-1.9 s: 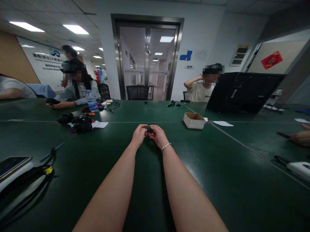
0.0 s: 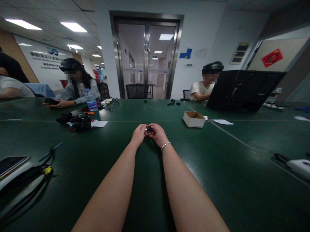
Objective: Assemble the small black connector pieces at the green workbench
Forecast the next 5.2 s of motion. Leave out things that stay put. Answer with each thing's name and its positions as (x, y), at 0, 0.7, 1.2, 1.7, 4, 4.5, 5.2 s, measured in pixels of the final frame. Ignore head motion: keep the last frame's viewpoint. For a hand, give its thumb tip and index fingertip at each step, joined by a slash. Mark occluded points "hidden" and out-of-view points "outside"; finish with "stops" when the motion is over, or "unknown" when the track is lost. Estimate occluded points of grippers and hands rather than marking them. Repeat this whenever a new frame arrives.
small black connector with metal end: (149, 129) (149, 129) (149, 130) (149, 129) (243, 168) (148, 134) (150, 132)
right hand: (151, 127)/(150, 125) (151, 127)/(150, 126) (151, 127)/(150, 126) (151, 127)/(150, 126) (239, 172)/(233, 169) (145, 139)/(145, 135) (148, 136)/(149, 134)

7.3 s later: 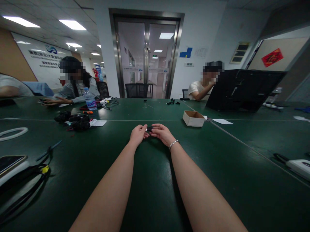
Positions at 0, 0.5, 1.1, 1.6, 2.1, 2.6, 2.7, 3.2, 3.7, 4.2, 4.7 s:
left hand: (147, 125)/(147, 130) (148, 126)/(147, 127) (145, 125)/(145, 125) (146, 128)/(145, 123) (147, 128)/(145, 123) (146, 127)/(147, 124) (146, 127)/(147, 124) (146, 128)/(148, 126) stops

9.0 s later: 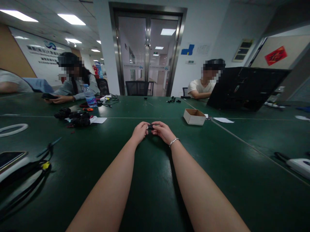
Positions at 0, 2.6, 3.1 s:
left hand: (147, 125)/(150, 125) (149, 125)/(150, 127) (153, 129)/(153, 129)

